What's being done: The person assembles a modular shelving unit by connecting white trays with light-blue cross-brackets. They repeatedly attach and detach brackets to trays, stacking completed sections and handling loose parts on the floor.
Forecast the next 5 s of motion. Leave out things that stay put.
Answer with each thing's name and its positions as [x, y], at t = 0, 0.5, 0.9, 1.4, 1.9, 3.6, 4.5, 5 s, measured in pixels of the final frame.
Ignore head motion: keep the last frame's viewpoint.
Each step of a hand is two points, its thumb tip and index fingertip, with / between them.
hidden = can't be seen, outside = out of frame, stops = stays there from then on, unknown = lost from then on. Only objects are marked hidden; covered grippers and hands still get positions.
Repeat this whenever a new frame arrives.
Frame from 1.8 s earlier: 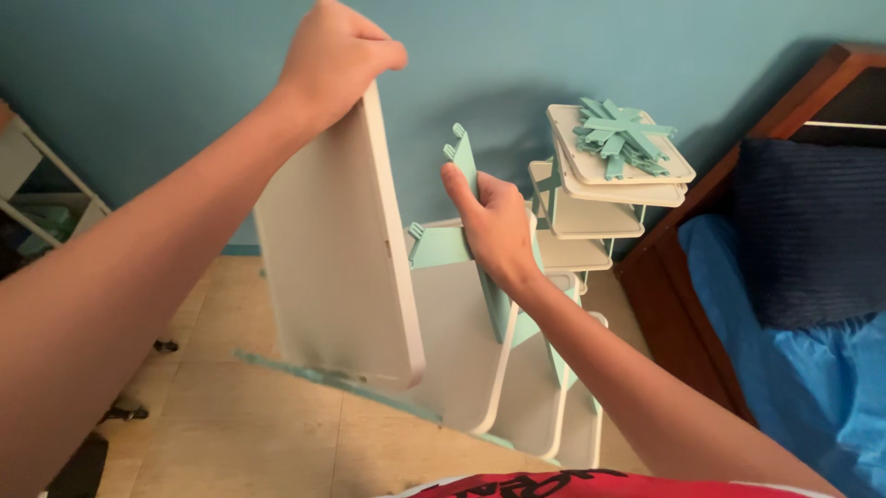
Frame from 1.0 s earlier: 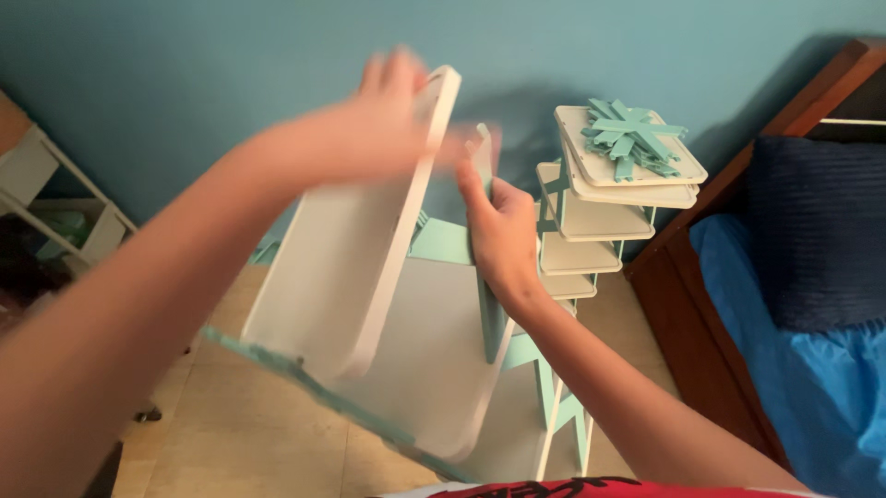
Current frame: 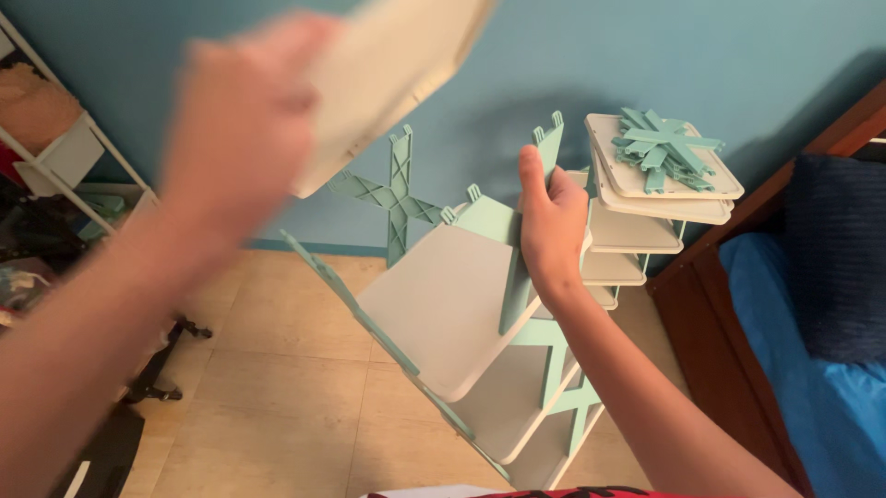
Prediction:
white square tray: [381, 76] [124, 61] [217, 267] [351, 280] [106, 157] [273, 321] [507, 252] [607, 179]
three-tier white and teal shelf section: [478, 346] [475, 360] [485, 358] [500, 381] [485, 384] [451, 382] [446, 400] [446, 400]
teal cross-bracket: [523, 228] [510, 257] [494, 266] [507, 282] [475, 316] [451, 424] [452, 438] [452, 438]
teal cross-bracket: [339, 290] [372, 289] [400, 291] [394, 304] [388, 316] [402, 360] [396, 375] [396, 375]
teal cross-bracket: [397, 198] [419, 221] [455, 221] [457, 218] [447, 262] [473, 326] [477, 333] [479, 337]
left hand: [304, 99]/[341, 35] [149, 164]/[187, 168] [293, 346]/[336, 347] [375, 369]/[410, 389] [218, 258]/[221, 266] [315, 423]/[315, 427] [431, 300]/[459, 312] [537, 218]/[530, 201]
right hand: [531, 150]/[528, 202] [521, 197]/[521, 237] [510, 225]/[506, 250] [502, 249]/[502, 272] [473, 292]/[477, 296] [479, 402]/[471, 395] [605, 296]/[592, 282] [701, 204]/[678, 206]

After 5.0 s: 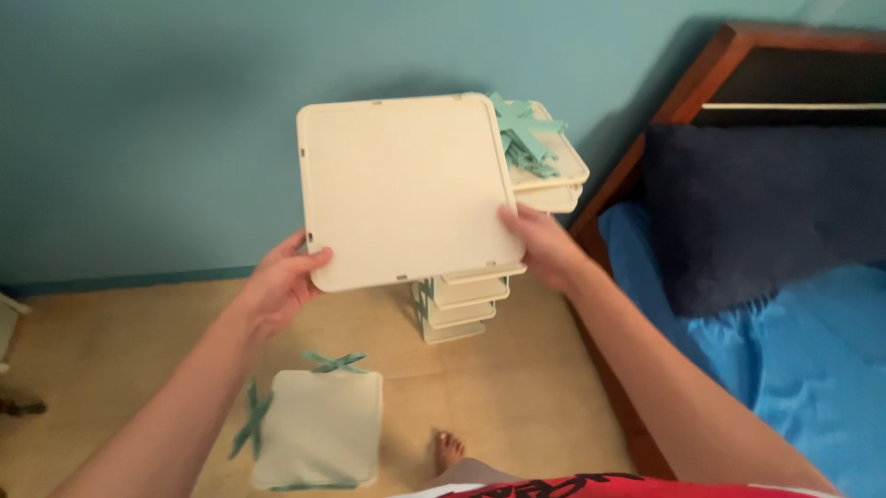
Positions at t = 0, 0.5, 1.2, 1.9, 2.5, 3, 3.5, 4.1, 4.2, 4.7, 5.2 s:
white square tray: [408, 191] [361, 135] [340, 195] [340, 152] [336, 191] [348, 200] [351, 214] [348, 201] [341, 169] [491, 113] [486, 155]
bunch of teal cross-brackets: [523, 136] [523, 136] [501, 145] [503, 132] [491, 146] [504, 147] [496, 139] [495, 113] [525, 83] [635, 48] [550, 102]
left hand: [328, 250]/[331, 225] [309, 204]/[306, 190] [291, 269]/[288, 260] [306, 228]/[298, 213] [307, 262]/[298, 251] [339, 263]/[321, 253] [345, 273]/[325, 263] [341, 258]/[314, 247] [330, 235]/[302, 219] [451, 146]/[449, 136] [457, 176]/[415, 164]
right hand: [507, 206]/[494, 208] [510, 106]/[557, 97] [495, 116]/[511, 132] [525, 101]/[518, 121] [495, 146]/[512, 156] [514, 147]/[523, 154] [502, 138]/[505, 148] [511, 112]/[496, 119] [539, 84]/[523, 92] [658, 42]/[640, 46] [566, 95]/[555, 103]

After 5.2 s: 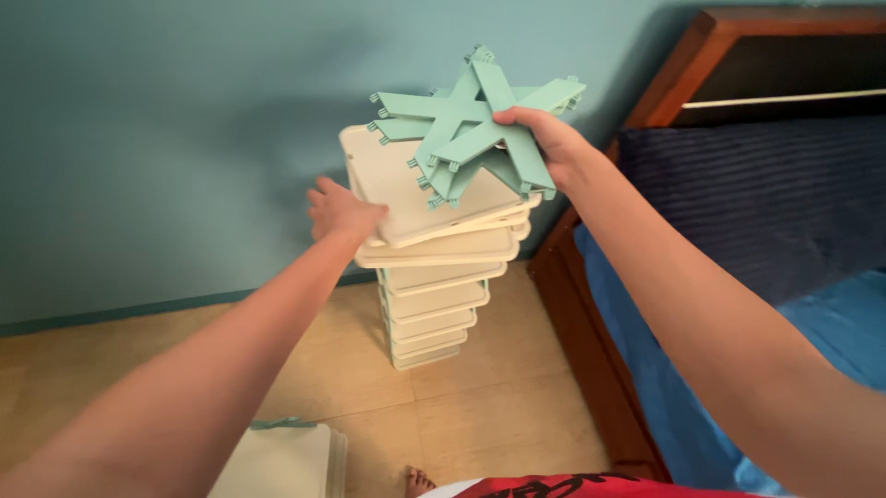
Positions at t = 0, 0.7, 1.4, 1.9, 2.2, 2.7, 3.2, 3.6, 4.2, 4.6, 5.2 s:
three-tier white and teal shelf section: [284, 463] [284, 463] [284, 463] outside outside outside outside outside outside outside outside
bunch of teal cross-brackets: [473, 127] [421, 175] stops
teal cross-bracket: hidden outside outside outside outside outside outside [96, 455] [164, 376] [167, 375] [186, 401]
teal cross-bracket: [168, 478] [168, 478] [168, 478] [127, 476] [126, 468] outside outside outside [116, 350] [147, 343] [164, 337]
teal cross-bracket: [284, 423] [284, 423] [284, 423] [251, 393] [249, 392] [202, 436] [114, 421] [167, 365] [224, 424] [255, 456] [269, 440]
left hand: [383, 210]/[337, 195] [172, 388]/[170, 404] outside outside outside/[227, 497] outside outside outside [57, 468]/[15, 445] [46, 464]/[31, 437] [91, 451]/[63, 418]
right hand: [500, 117]/[491, 124] [449, 115]/[490, 94] outside outside outside outside outside [58, 481]/[96, 475] [129, 374]/[127, 382] [34, 426]/[81, 406] [70, 392]/[138, 379]

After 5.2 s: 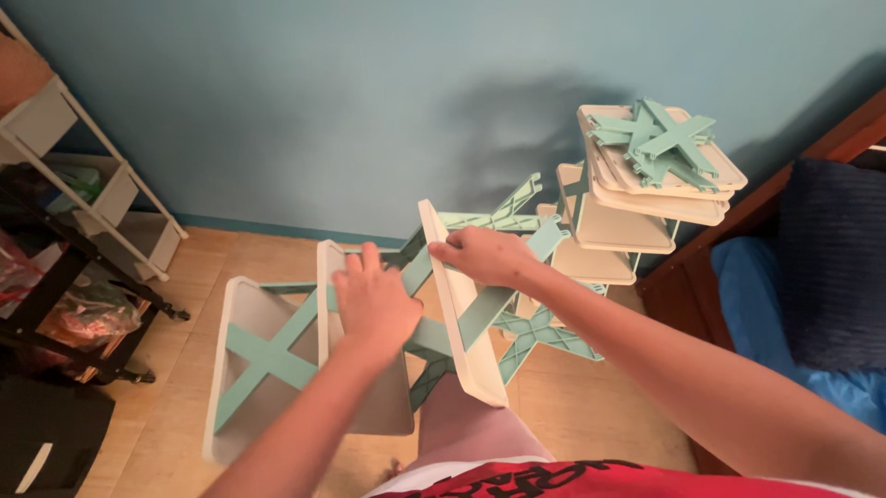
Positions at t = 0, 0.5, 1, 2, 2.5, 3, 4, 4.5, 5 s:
three-tier white and teal shelf section: [353, 339] [352, 335] [363, 331] [365, 329] [355, 324] [358, 320] [333, 346] [337, 334] [365, 305]
teal cross-bracket: [505, 274] [512, 288] [531, 295] [536, 289] [522, 276] [524, 278] [454, 231] [497, 179] [668, 143]
teal cross-bracket: [496, 221] [499, 217] [514, 218] [519, 212] [507, 211] [521, 219] [426, 198] [430, 192] [487, 177]
teal cross-bracket: [534, 329] [535, 325] [544, 333] [555, 321] [546, 318] [542, 336] [501, 283] [505, 281] [549, 268]
left hand: [416, 299]/[396, 271] [448, 229]/[442, 273] [455, 227]/[452, 264] [455, 223]/[459, 255] [443, 219]/[440, 252] [447, 220]/[441, 255] [361, 213]/[358, 243] [371, 208]/[368, 238] [405, 190]/[398, 225]
right hand: [433, 245]/[449, 255] [450, 239]/[457, 258] [460, 240]/[471, 263] [467, 237]/[480, 261] [450, 241]/[474, 270] [461, 242]/[489, 268] [484, 183]/[461, 198] [571, 160]/[555, 164] [722, 152]/[717, 157]

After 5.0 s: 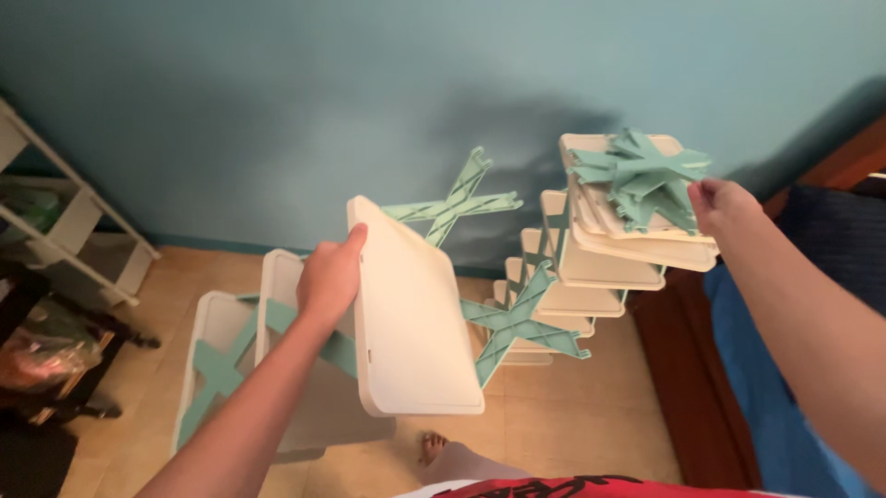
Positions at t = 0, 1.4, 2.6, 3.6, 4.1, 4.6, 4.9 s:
three-tier white and teal shelf section: [318, 353] [295, 373] [204, 443] [229, 456] [191, 457] [211, 448] [221, 439]
teal cross-bracket: [648, 166] [630, 170] stops
teal cross-bracket: [454, 208] [452, 276] [467, 354] [524, 330] [406, 311] [412, 288] [458, 236]
teal cross-bracket: [515, 322] [480, 310] [470, 285] [381, 276] [360, 282] [374, 285] [388, 291]
left hand: [361, 226]/[357, 262] [378, 398]/[362, 422] [374, 290]/[377, 312] [267, 278]/[274, 310] [275, 277]/[281, 319] [284, 285]/[288, 320] [297, 290]/[301, 319]
right hand: [704, 175]/[699, 180] [380, 256]/[414, 261] [386, 306]/[406, 320] [467, 240]/[484, 270] [457, 258]/[441, 265] [473, 262]/[461, 266] [534, 205]/[519, 213]

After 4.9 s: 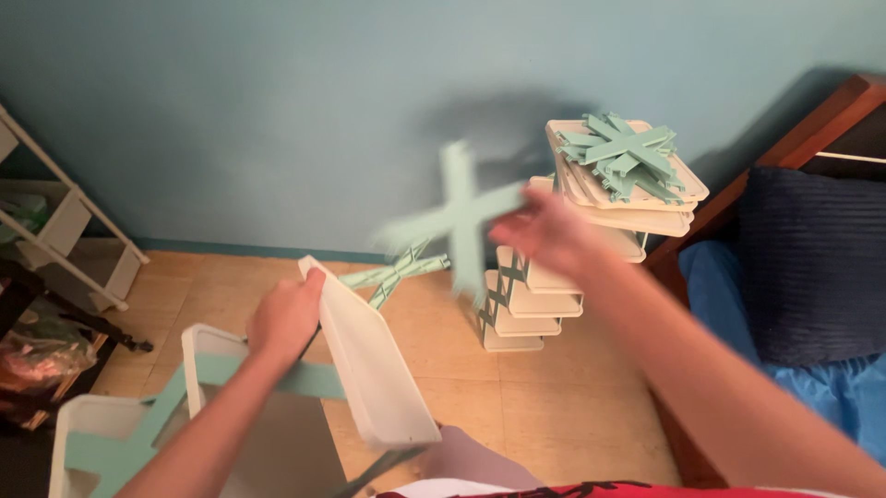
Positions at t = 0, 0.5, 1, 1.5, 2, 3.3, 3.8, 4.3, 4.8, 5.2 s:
three-tier white and teal shelf section: [249, 412] [278, 378] [300, 347] [294, 332] [212, 368] [282, 421] [285, 422] [274, 428] [284, 422] [288, 425]
teal cross-bracket: [462, 216] [658, 118] [640, 144] stops
teal cross-bracket: [399, 271] [406, 246] [415, 207] [417, 186] [405, 220] [444, 311] [454, 319] [451, 331] [462, 335] [462, 338]
left hand: [315, 270]/[316, 301] [324, 251]/[325, 287] [329, 222]/[329, 266] [332, 241]/[329, 276] [372, 351]/[343, 380] [366, 291]/[345, 335] [368, 269]/[362, 325] [363, 269]/[361, 307] [380, 267]/[378, 312] [380, 268]/[376, 312]
right hand: [531, 185]/[517, 193] [691, 139]/[683, 142] [663, 174]/[674, 194] [592, 148]/[589, 182] [421, 186]/[397, 226] [454, 260]/[479, 217] [374, 302]/[388, 308] [374, 299]/[402, 309] [389, 303]/[424, 317] [386, 305]/[413, 318]

